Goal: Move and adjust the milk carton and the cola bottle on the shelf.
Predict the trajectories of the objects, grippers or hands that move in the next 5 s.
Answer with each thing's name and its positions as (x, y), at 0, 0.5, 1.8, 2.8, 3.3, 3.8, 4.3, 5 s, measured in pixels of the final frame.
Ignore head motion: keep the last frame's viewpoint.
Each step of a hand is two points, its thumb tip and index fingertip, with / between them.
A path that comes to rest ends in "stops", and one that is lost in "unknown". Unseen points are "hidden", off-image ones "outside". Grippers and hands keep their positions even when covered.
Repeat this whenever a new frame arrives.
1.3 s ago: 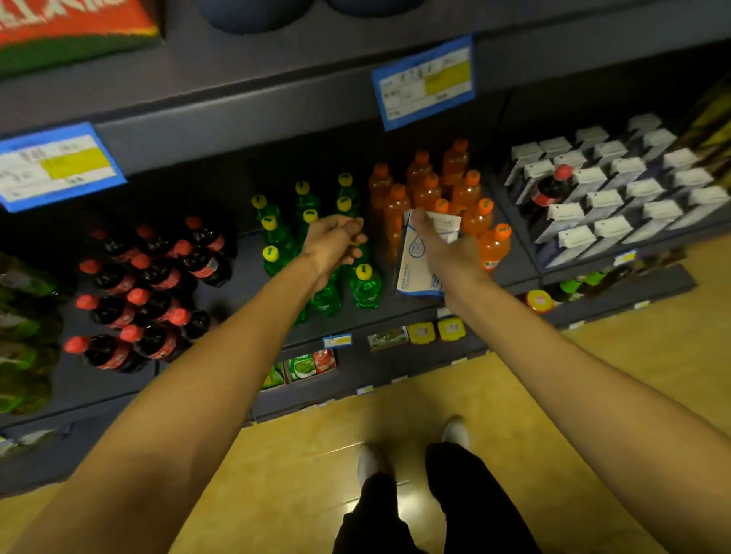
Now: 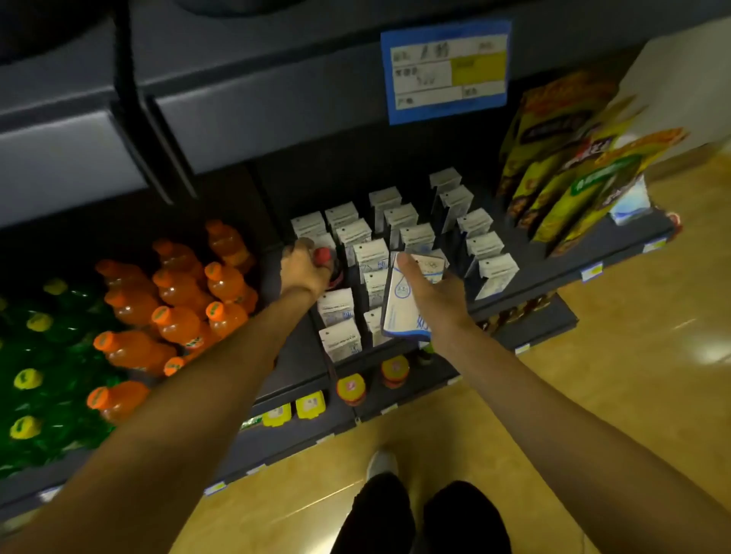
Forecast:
white and blue milk carton: (410, 297) (411, 290) (333, 257) (318, 293) (318, 293) hidden hidden hidden
cola bottle with red cap and label: (329, 267) (329, 265) (265, 440) (271, 429) (190, 539) outside outside outside
left hand: (328, 261)/(313, 248) (327, 246)/(314, 251) (213, 342)/(246, 352) (216, 345)/(251, 362) (85, 443)/(155, 425) outside outside outside
right hand: (400, 256)/(408, 270) (397, 253)/(406, 259) (336, 256)/(340, 223) (324, 265)/(321, 240) (182, 408)/(202, 413) outside outside outside

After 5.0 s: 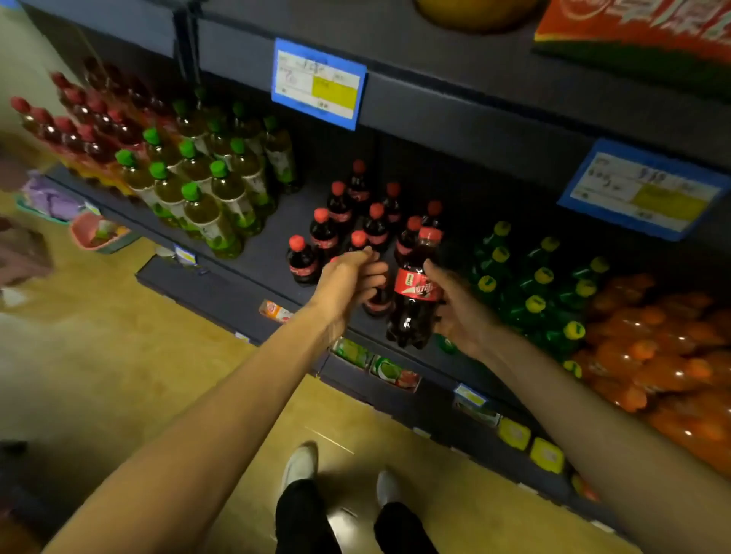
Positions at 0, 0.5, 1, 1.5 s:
cola bottle with red cap and label: (416, 290) (419, 257) (405, 264) (397, 263)
left hand: (367, 250)/(382, 255) (329, 238)/(340, 241) (326, 249)/(335, 253) (321, 248)/(331, 252)
right hand: (422, 268)/(410, 272) (402, 262)/(425, 250) (389, 269)/(411, 254) (387, 269)/(403, 248)

